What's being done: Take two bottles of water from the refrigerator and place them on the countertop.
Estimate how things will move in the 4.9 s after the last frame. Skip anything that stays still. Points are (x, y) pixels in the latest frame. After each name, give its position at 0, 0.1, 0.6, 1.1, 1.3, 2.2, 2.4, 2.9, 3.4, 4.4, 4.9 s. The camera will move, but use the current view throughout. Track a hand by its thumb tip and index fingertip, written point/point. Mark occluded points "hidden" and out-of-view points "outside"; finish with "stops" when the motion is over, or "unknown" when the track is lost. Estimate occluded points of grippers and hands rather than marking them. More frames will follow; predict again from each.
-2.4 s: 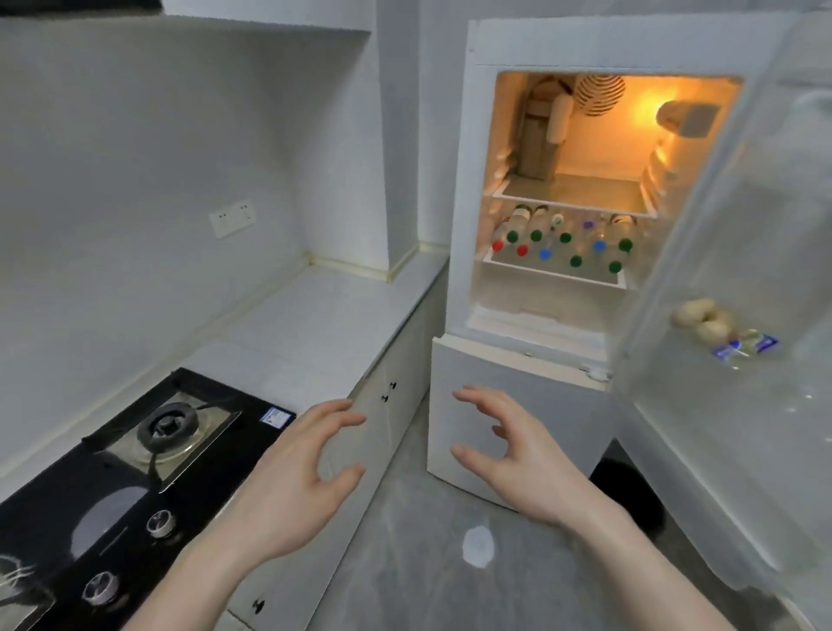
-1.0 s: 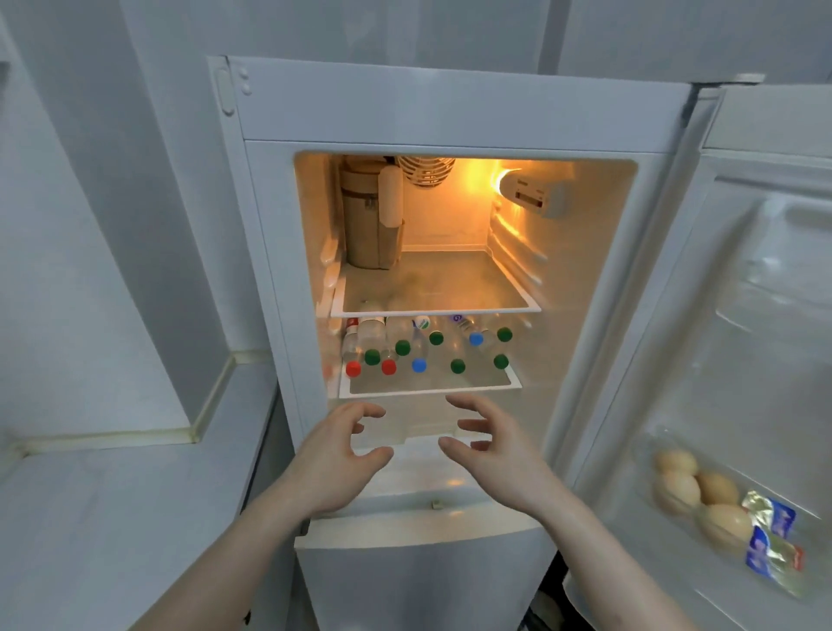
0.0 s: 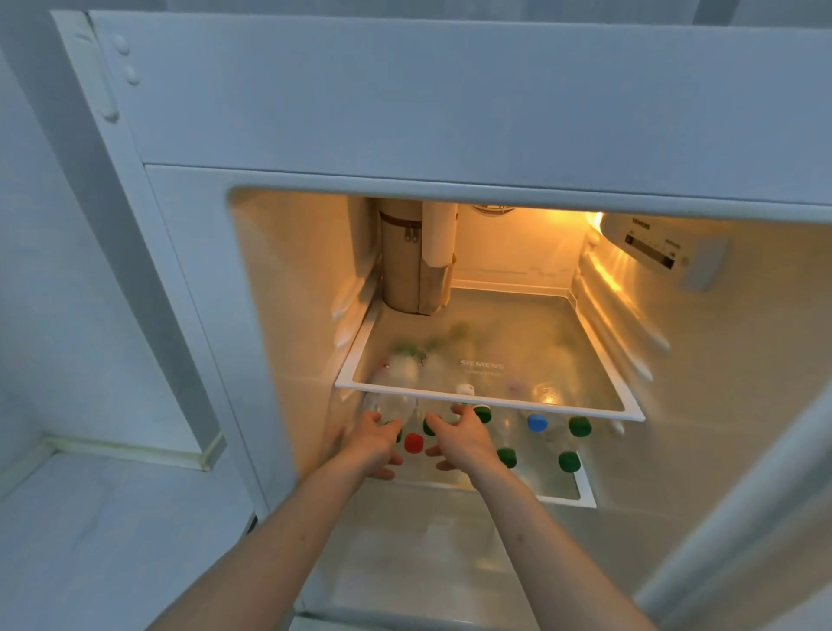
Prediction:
green-capped water bottle with green label: (398, 384) (398, 384) (399, 388) (377, 419) (365, 437) outside outside outside hidden hidden hidden
green-capped water bottle with green label: (434, 381) (435, 382) (441, 378) (435, 417) (424, 430) outside outside outside hidden hidden hidden
left hand: (397, 418)/(378, 414) (398, 413)/(381, 417) (406, 410)/(405, 424) (379, 456)/(386, 463) (364, 482)/(372, 492) outside outside outside unknown
right hand: (427, 413)/(451, 405) (428, 412)/(454, 402) (437, 396)/(439, 409) (447, 439)/(435, 439) (443, 465)/(427, 462) outside outside outside unknown

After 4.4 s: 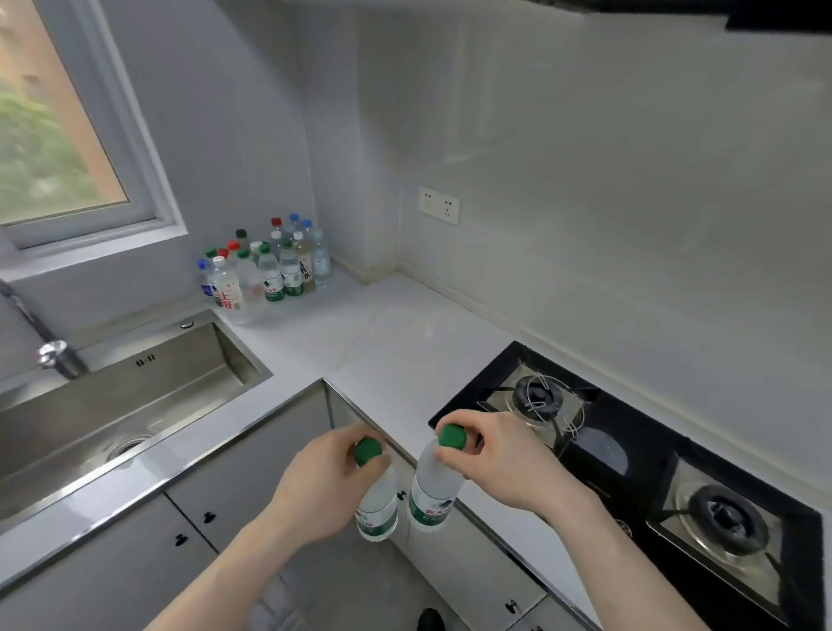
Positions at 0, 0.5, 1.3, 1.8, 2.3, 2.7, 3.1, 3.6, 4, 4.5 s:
green-capped water bottle with green label: (376, 498) (330, 388) (286, 310) (246, 287) (241, 294) (238, 291) (236, 288) (231, 285) stops
green-capped water bottle with green label: (435, 484) (378, 375) (338, 301) (299, 274) (294, 280) (277, 270) (258, 272) (251, 281) stops
left hand: (384, 454)/(381, 458) (333, 354)/(328, 355) (287, 282)/(282, 283) (250, 262)/(246, 263) (243, 270)/(239, 271) (241, 267)/(235, 268) (238, 265)/(231, 266) (227, 262)/(224, 261) (211, 272)/(213, 265) (240, 274)/(244, 266)
right hand: (440, 449)/(442, 440) (372, 347)/(376, 343) (329, 278)/(333, 277) (298, 258)/(299, 254) (288, 262)/(291, 258) (271, 256)/(272, 252) (252, 259)/(254, 255) (247, 266)/(248, 260) (248, 265)/(249, 253) (280, 274)/(283, 260)

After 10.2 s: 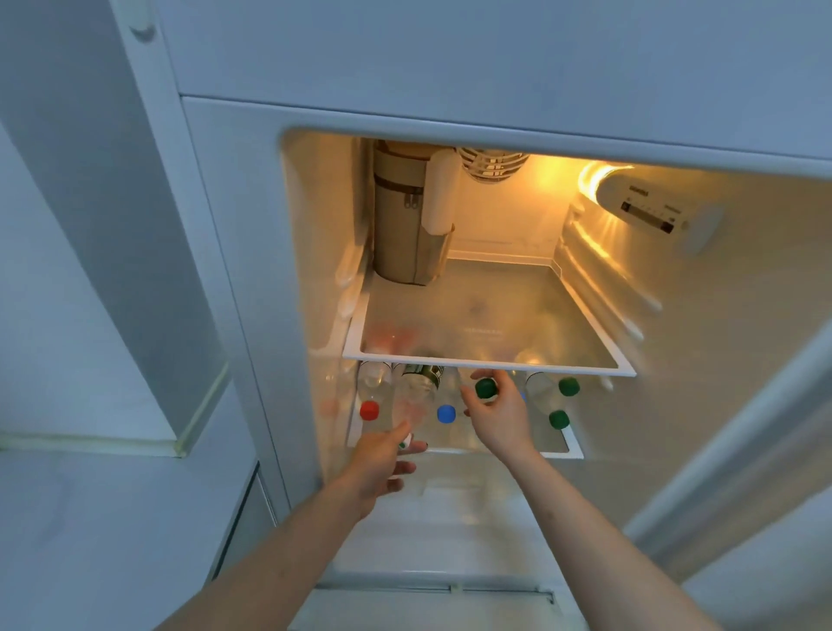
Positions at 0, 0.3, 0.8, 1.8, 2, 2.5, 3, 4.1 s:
water bottle with white and green cap: (416, 392) (419, 398) (413, 502) outside outside hidden hidden hidden
clear green-capped water bottle: (484, 373) (499, 404) (476, 543) outside outside hidden hidden hidden
left hand: (412, 410)/(417, 438) (419, 427)/(411, 452) (409, 484)/(385, 491) outside outside unknown
right hand: (461, 383)/(471, 382) (500, 428)/(500, 423) (483, 512)/(481, 508) outside outside unknown

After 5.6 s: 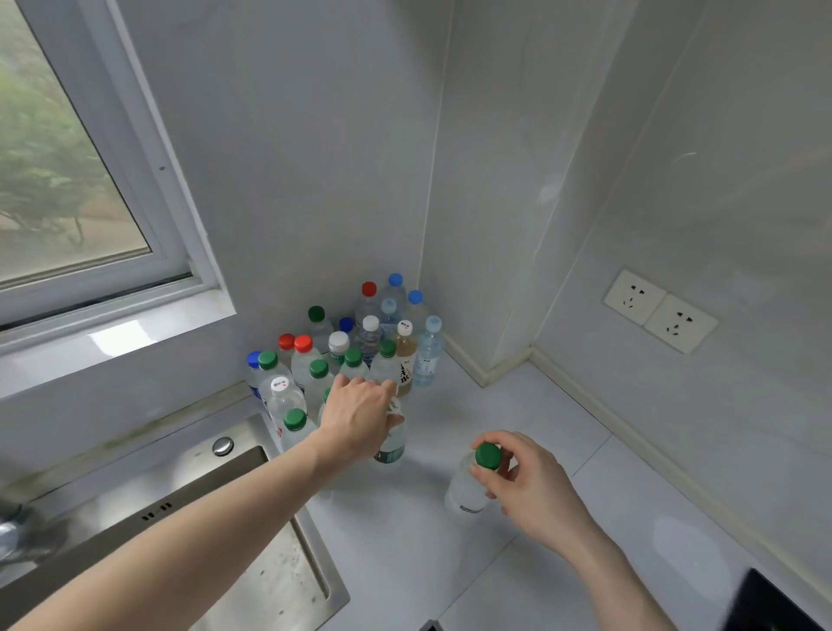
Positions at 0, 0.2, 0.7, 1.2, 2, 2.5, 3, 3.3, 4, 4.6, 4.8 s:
water bottle with white and green cap: (389, 433) (382, 425) (374, 415) (373, 411) (371, 409) (370, 411) (370, 411) (370, 411) hidden hidden hidden
clear green-capped water bottle: (472, 485) (462, 466) (435, 427) (412, 395) (401, 398) (402, 399) (402, 399) (402, 399) hidden hidden hidden
left hand: (404, 408)/(388, 388) (395, 401)/(379, 383) (379, 385)/(364, 372) (381, 379)/(371, 362) (347, 409)/(368, 367) (319, 473)/(338, 429) (431, 515)/(453, 471) (557, 625)/(594, 579) unknown
right hand: (475, 468)/(476, 451) (464, 449)/(466, 435) (433, 407)/(434, 395) (406, 380)/(407, 369) (406, 388)/(407, 357) (422, 460)/(429, 415) (508, 560)/(522, 502) outside unknown

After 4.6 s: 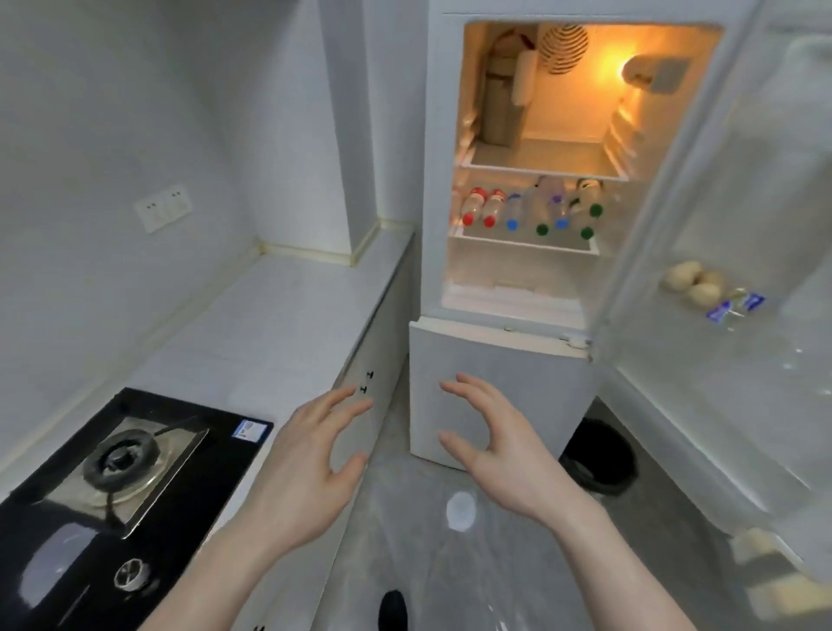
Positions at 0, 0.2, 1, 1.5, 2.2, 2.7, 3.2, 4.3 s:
red-capped water bottle with red label: (473, 204) (473, 204) (473, 204) (473, 204) (478, 202) (477, 208) (475, 211) (447, 258)
red-capped water bottle with red label: (494, 207) (494, 207) (494, 207) (494, 207) (494, 207) (494, 207) (497, 206) (503, 231)
left hand: (365, 448)/(373, 398) (401, 383)/(409, 340) (487, 261)/(498, 236) (499, 227)/(495, 211) (484, 232)/(480, 212) (473, 241)/(479, 222) (468, 251)/(476, 229) (448, 236)/(446, 232)
right hand: (445, 430)/(442, 380) (472, 372)/(474, 332) (544, 270)/(550, 243) (539, 230)/(540, 211) (530, 217)/(533, 201) (501, 225)/(500, 205) (502, 233)/(492, 217) (509, 205)/(510, 203)

